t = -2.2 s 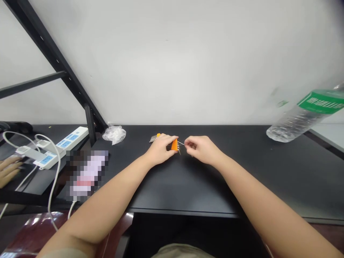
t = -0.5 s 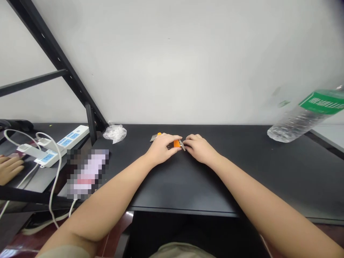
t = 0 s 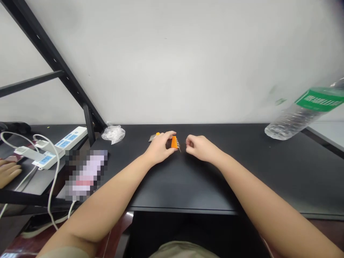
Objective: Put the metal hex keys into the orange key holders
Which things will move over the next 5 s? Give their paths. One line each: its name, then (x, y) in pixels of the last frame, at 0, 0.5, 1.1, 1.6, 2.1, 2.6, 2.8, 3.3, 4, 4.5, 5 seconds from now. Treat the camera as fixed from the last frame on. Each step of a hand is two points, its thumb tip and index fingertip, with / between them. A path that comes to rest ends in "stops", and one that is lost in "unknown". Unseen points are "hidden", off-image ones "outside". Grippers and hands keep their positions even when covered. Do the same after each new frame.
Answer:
orange hex key holder: (174, 143) (177, 145) (178, 147) (180, 152) (187, 145) (199, 140) (198, 140) (201, 139) stops
orange hex key holder: (157, 134) (157, 134) (157, 134) (157, 134) (159, 137) (160, 139) (165, 140) (170, 144) (173, 143) (169, 143) (165, 140)
left hand: (176, 149)/(177, 134) (176, 151)/(179, 139) (181, 154)/(182, 144) (183, 157)/(187, 146) (171, 144)/(171, 132) (165, 144)/(162, 135) (169, 146)/(168, 134) (174, 149)/(174, 138) (177, 150)/(176, 138) (172, 147)/(174, 138) (168, 144)/(169, 133)
right hand: (190, 149)/(189, 149) (187, 141)/(182, 143) (181, 143)/(182, 144) (181, 144)/(182, 146) (185, 143)/(189, 146) (201, 142)/(202, 142) (193, 143)/(193, 140) (181, 150)/(179, 147) (180, 148)/(178, 146) (186, 145)/(183, 142) (186, 148)/(186, 146)

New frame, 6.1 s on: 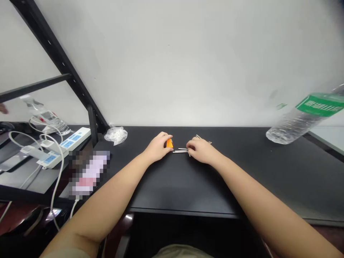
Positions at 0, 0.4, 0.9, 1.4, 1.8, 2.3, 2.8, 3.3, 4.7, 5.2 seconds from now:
orange hex key holder: (170, 143) (176, 146) (170, 144) (174, 145) (177, 147) (172, 146) (173, 146) (177, 147) (172, 145) (171, 142)
left hand: (172, 149)/(174, 138) (180, 154)/(182, 141) (174, 150)/(175, 139) (177, 152)/(179, 139) (181, 154)/(183, 143) (175, 151)/(178, 141) (177, 152)/(179, 139) (181, 153)/(183, 143) (175, 150)/(178, 140) (174, 148)/(176, 138)
right hand: (191, 150)/(188, 151) (183, 149)/(181, 147) (191, 148)/(188, 147) (187, 149)/(185, 150) (184, 148)/(180, 146) (193, 146)/(190, 145) (186, 152)/(184, 151) (186, 147)/(183, 145) (191, 144)/(188, 141) (187, 155)/(186, 155)

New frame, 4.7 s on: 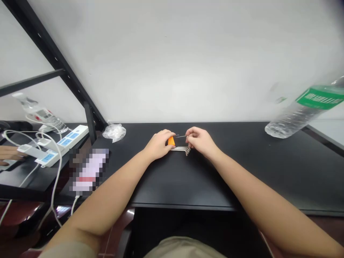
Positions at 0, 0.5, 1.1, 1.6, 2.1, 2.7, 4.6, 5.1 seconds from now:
orange hex key holder: (171, 141) (170, 139) (172, 142) (169, 138) (167, 135) (172, 140) (166, 134) (166, 136)
large metal hex key: (179, 150) (179, 150) (179, 150) (179, 150) (175, 153) (178, 143) (171, 139) (172, 140)
tiny metal hex key: hidden (175, 133) (180, 137) hidden hidden hidden hidden hidden
left hand: (173, 146)/(177, 136) (173, 144)/(175, 134) (175, 148)/(179, 137) (172, 144)/(173, 132) (171, 141)/(171, 128) (175, 145)/(176, 133) (169, 138)/(169, 127) (169, 140)/(169, 129)
right hand: (189, 140)/(186, 137) (185, 151)/(185, 150) (187, 139)/(184, 140) (186, 147)/(185, 149) (185, 151)/(184, 153) (185, 142)/(182, 143) (147, 159)/(141, 160) (182, 153)/(183, 155)

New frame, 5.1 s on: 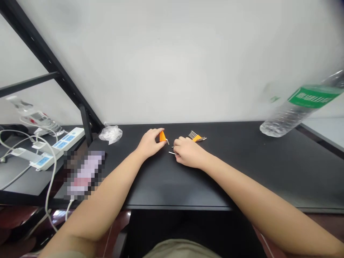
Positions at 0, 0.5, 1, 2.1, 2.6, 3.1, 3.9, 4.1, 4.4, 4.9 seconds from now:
orange hex key holder: (162, 137) (168, 140) (169, 145) (169, 141) (165, 139) (167, 142) (169, 144) (167, 143) stops
long metal hex key: (173, 153) (176, 144) hidden hidden hidden hidden hidden hidden hidden hidden
medium metal hex key: (179, 154) (179, 154) (179, 154) (179, 154) (178, 153) (171, 143) (171, 146) hidden hidden hidden
left hand: (165, 141)/(165, 130) (170, 145)/(172, 132) (172, 150)/(175, 138) (172, 146)/(172, 134) (166, 144)/(169, 131) (168, 147)/(172, 136) (170, 149)/(174, 139) (169, 147)/(173, 137) stops
right hand: (178, 154)/(179, 156) (181, 147)/(179, 147) (179, 147)/(175, 149) (175, 145)/(172, 147) (186, 156)/(187, 157) (183, 145)/(180, 146) (180, 146)/(176, 148) (185, 146)/(182, 148) (184, 148)/(184, 150) (188, 150)/(187, 152)

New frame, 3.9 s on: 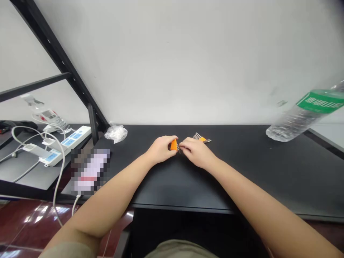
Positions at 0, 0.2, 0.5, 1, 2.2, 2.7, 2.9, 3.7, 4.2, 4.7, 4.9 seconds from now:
right hand: (185, 147)/(181, 149) (189, 147)/(187, 149) (189, 149)/(188, 152) (193, 151)/(192, 153) (190, 151)/(190, 154) (189, 153)/(190, 153) (194, 155)/(193, 157) (190, 143)/(187, 146) (190, 144)/(185, 147) (189, 147)/(186, 146) (190, 148)/(189, 150)

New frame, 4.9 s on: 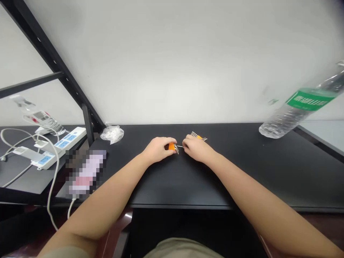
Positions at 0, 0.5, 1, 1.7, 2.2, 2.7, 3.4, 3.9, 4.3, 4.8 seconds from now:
tiny metal hex key: hidden (184, 147) (184, 147) (184, 147) (184, 147) (184, 147) (184, 149) (185, 150) (180, 140) (180, 141)
right hand: (187, 147)/(186, 149) (189, 147)/(189, 148) (186, 144)/(183, 147) (186, 143)/(183, 145) (187, 143)/(184, 145) (187, 143)/(184, 145) (183, 148)/(178, 148) (191, 154)/(191, 154) (187, 144)/(184, 146) (187, 143)/(183, 145)

